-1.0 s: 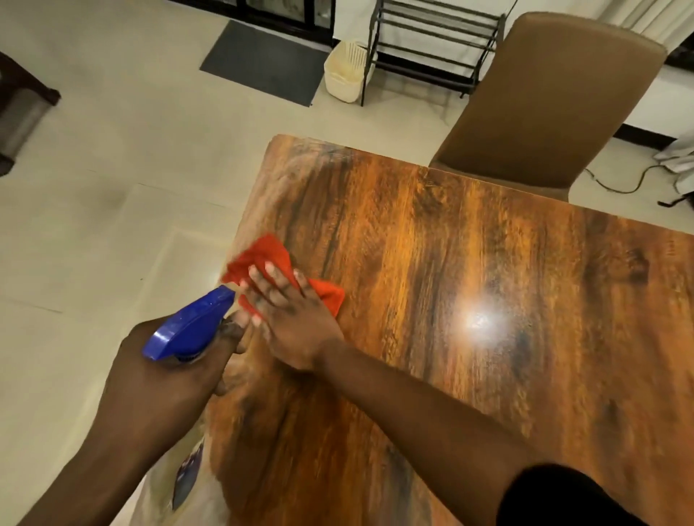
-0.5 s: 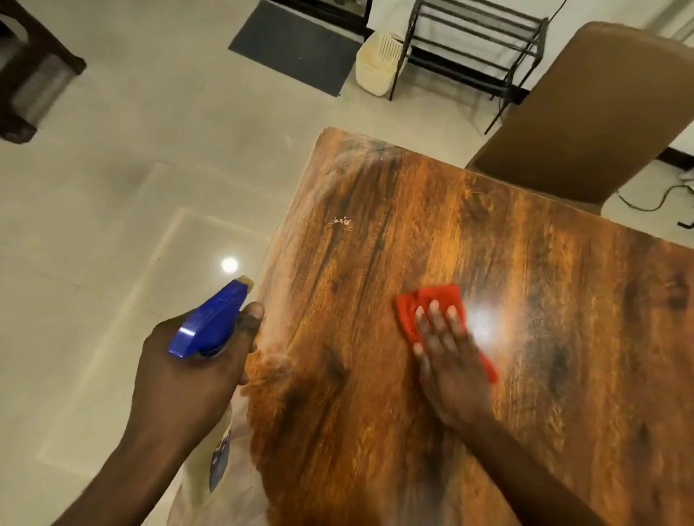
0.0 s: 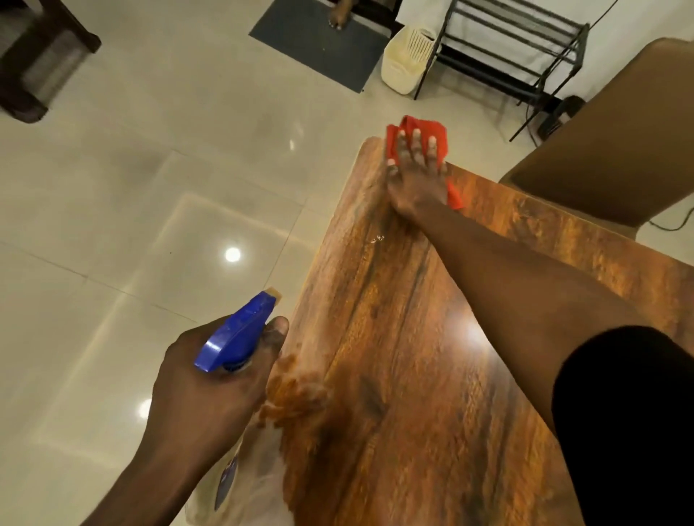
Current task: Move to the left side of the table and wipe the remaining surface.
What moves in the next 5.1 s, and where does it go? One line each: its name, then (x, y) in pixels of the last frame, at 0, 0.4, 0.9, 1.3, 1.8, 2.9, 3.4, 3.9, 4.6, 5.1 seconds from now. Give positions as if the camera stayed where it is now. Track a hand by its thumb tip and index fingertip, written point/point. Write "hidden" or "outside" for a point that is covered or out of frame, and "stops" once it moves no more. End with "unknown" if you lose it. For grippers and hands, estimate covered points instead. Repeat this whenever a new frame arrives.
spray bottle with blue trigger head: (236, 337) (226, 349) (225, 430) (180, 486) (140, 518) outside outside outside outside outside
red cleaning cloth: (420, 150) (331, 237) (369, 418) (384, 232) (270, 399) (256, 476) outside outside outside outside
left hand: (281, 314)/(268, 348) (263, 335)/(258, 358) (260, 420)/(250, 430) (221, 472)/(198, 505) (192, 504)/outside outside outside outside outside outside
right hand: (390, 163)/(406, 134) (314, 276)/(310, 234) (373, 467)/(353, 423) (358, 253)/(366, 217) (247, 457)/(241, 404) outside/(228, 469) outside outside outside outside

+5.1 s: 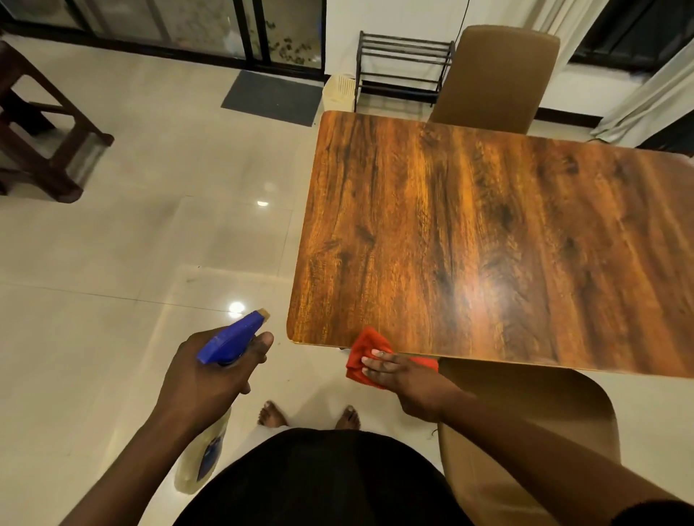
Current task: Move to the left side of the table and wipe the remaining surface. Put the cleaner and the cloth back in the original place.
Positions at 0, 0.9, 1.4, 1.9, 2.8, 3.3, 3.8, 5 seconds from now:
spray bottle with blue trigger head: (230, 344) (167, 273) outside (21, 73) outside outside outside (346, 61)
red cleaning cloth: (376, 359) (332, 319) (191, 253) (200, 165) (281, 7) outside outside (377, 44)
left hand: (262, 334)/(260, 349) (207, 256)/(209, 258) (22, 178)/(19, 181) (50, 63)/(51, 69) outside outside outside (351, 57)/(349, 62)
right hand: (400, 383)/(361, 362) (336, 313)/(329, 301) (192, 238)/(197, 237) (204, 147)/(211, 156) outside/(286, 9) outside outside (379, 41)/(387, 38)

